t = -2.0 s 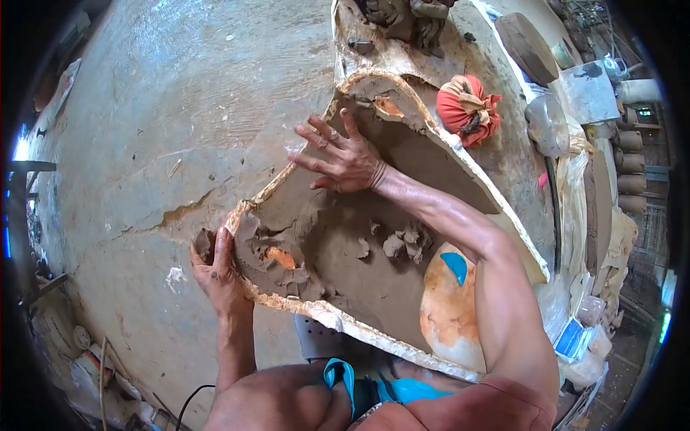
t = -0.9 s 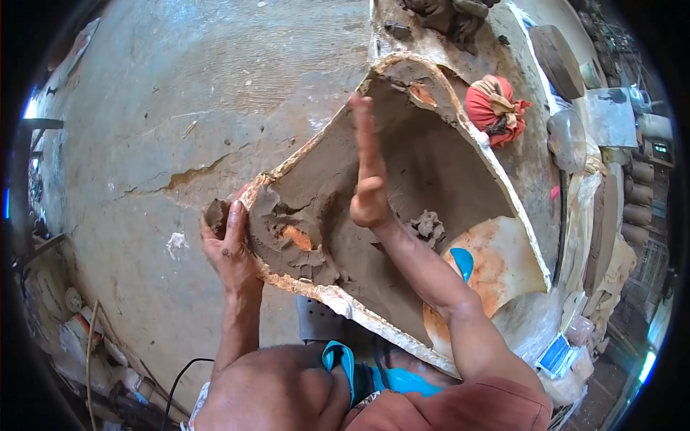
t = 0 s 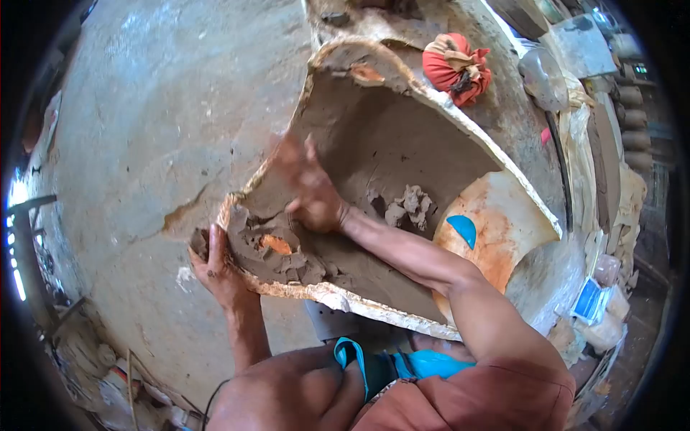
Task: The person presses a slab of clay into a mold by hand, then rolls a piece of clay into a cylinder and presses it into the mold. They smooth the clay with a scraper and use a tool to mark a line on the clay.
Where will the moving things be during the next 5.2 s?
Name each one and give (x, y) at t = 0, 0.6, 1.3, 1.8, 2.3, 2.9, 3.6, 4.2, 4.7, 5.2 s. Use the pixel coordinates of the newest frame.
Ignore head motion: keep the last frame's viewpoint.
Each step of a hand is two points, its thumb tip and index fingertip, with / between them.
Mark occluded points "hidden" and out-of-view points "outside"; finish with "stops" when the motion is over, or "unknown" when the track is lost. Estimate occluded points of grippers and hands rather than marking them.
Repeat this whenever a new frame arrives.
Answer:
blue plastic scraper: (463, 228) (463, 228) (463, 228) (463, 228) (463, 228) (463, 228) (463, 228) (463, 228) (460, 223) (516, 282)
bunch of clay scraps: (408, 208) (408, 208) (403, 206) (367, 225) (395, 244) (395, 238) hidden hidden hidden hidden
small lump of clay: (201, 244) (201, 243) (202, 238) (203, 238) (195, 243) (179, 256) hidden hidden hidden hidden
left hand: (213, 230)/(212, 232) (212, 224)/(213, 221) (214, 225)/(213, 217) (216, 226)/(214, 216) (195, 232)/(205, 219) (177, 242)/(178, 224) (126, 303)/(94, 192) (191, 251)/(100, 183) (430, 194)/(362, 127) (447, 341)/(406, 297)
right hand: (286, 211)/(266, 150) (284, 211)/(276, 144) (387, 215)/(394, 199) (362, 234)/(358, 218) (393, 225)/(383, 206) (384, 230)/(387, 223) unknown

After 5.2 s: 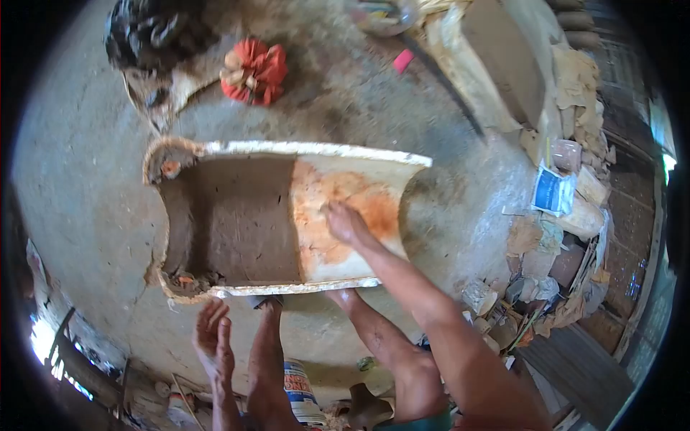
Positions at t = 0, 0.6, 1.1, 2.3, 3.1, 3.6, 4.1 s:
blue plastic scraper: (374, 230) (455, 271) (548, 227) (373, 96) stops
pink plastic scraper: (403, 60) (403, 60) (403, 60) (401, 73) (467, 18) outside (466, 22)
left hand: (223, 316)/(209, 298) (387, 362)/(364, 352) (608, 248)/(600, 234) (550, 99)/(546, 96) (537, 81)/(531, 79) (542, 87)/(531, 81) (548, 95)/(539, 90)
right hand: (331, 215)/(325, 208) (485, 275)/(484, 268) (560, 231)/(559, 227) (409, 65)/(405, 60) (377, 6)/(376, 7) outside (481, 26)/(472, 24)

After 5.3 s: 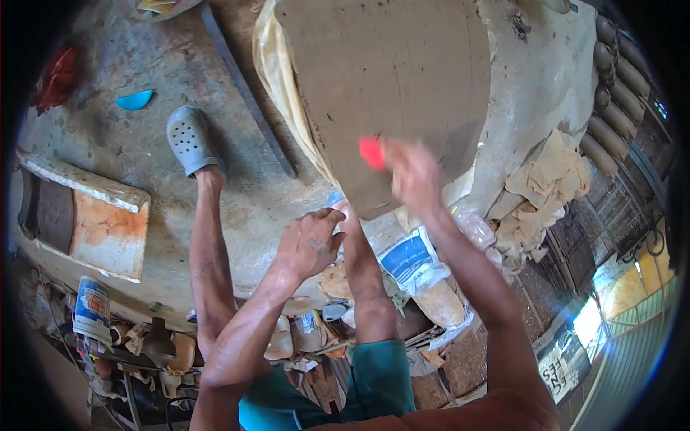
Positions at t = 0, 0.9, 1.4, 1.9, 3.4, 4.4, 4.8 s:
pink plastic scraper: (373, 152) (395, 211) (394, 88) (431, 156) (377, 207) (454, 187) (480, 130)
left hand: (339, 233)/(339, 216) (347, 232)/(345, 213) (350, 225)/(346, 208) (352, 230)/(351, 210) (350, 224)/(343, 212) (362, 195)/(352, 200) (365, 244)/(343, 220)
right hand: (395, 160)/(383, 144) (407, 207)/(402, 194) (426, 92)/(406, 81) (446, 162)/(439, 152) (388, 216)/(385, 206) (450, 189)/(449, 193) (481, 126)/(475, 131)

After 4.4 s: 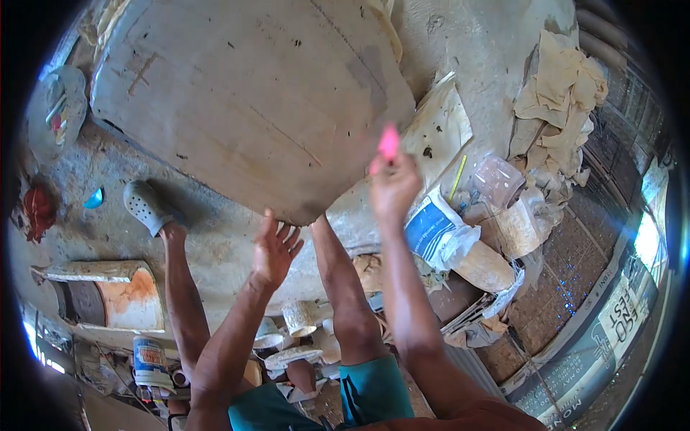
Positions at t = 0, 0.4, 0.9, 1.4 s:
pink plastic scraper: (387, 148) (375, 53) hidden (101, 39)
left hand: (264, 208)/(284, 209) (294, 260)/(270, 238) (280, 289)/(272, 271) (243, 286)/(239, 261)
right hand: (382, 152)/(384, 158) (372, 47)/(370, 59) outside (106, 40)/(104, 36)

